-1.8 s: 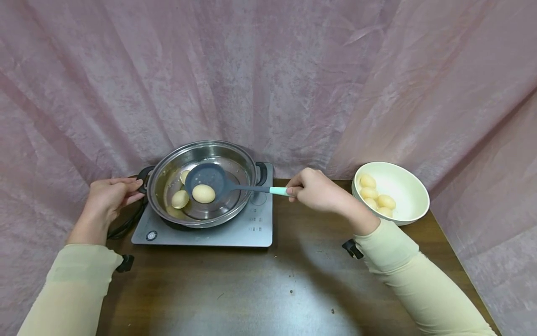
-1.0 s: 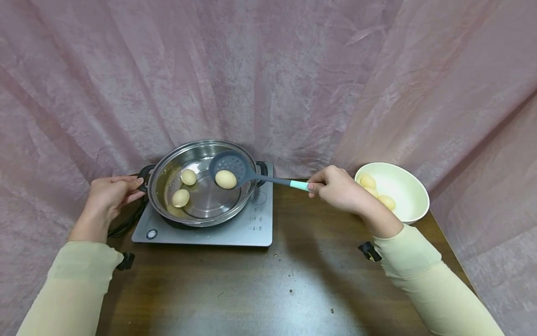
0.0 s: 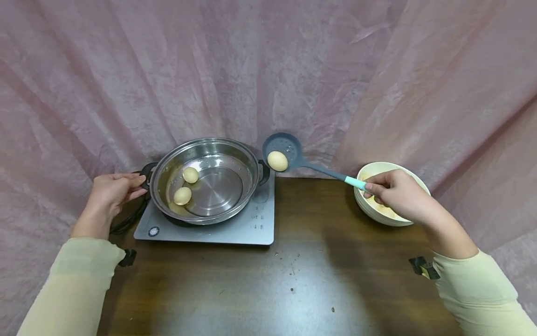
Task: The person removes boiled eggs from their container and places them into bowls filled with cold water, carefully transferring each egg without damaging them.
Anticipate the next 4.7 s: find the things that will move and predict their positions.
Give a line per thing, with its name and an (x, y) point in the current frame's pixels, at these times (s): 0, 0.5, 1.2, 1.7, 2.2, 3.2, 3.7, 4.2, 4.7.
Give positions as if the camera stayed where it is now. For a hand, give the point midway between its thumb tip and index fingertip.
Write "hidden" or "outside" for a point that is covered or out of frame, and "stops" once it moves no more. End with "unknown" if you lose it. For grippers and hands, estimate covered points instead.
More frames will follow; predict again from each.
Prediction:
grey slotted spoon with mint handle band: (302, 162) (337, 160) (400, 170) (418, 185) (414, 191) (418, 191) (416, 187) (425, 182) (419, 172)
pale boiled egg: (278, 161) (313, 155) (373, 162) (391, 177) (387, 184) (390, 186) (386, 188) (382, 196) (382, 196)
right hand: (361, 190) (398, 195) (456, 209) (472, 221) (464, 222) (463, 222) (463, 224) (472, 222) (464, 212)

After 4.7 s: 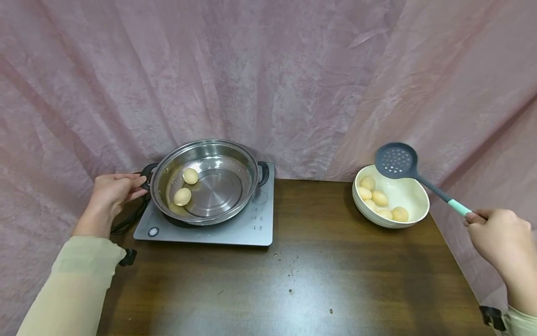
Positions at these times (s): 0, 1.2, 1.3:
grey slotted spoon with mint handle band: (416, 175) (251, 164) hidden
right hand: (461, 214) (304, 189) unknown

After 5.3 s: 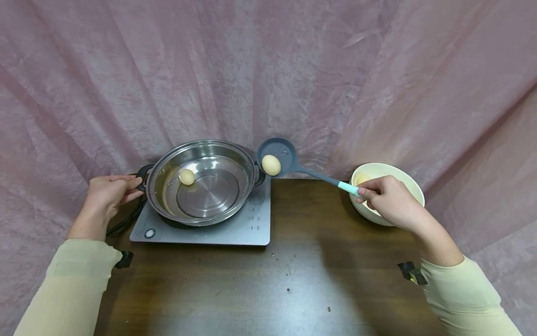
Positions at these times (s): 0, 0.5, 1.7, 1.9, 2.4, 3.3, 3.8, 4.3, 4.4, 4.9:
grey slotted spoon with mint handle band: (297, 166) (327, 172) (405, 186) (411, 191) (411, 192) (413, 187) (412, 184) (407, 180) (396, 178) hidden
pale boiled egg: (271, 165) (306, 167) (378, 176) (383, 181) (382, 187) (376, 191) stops
right hand: (354, 195) (383, 203) (452, 224) (457, 225) (456, 223) (458, 222) (459, 219) (450, 216) (441, 215) unknown

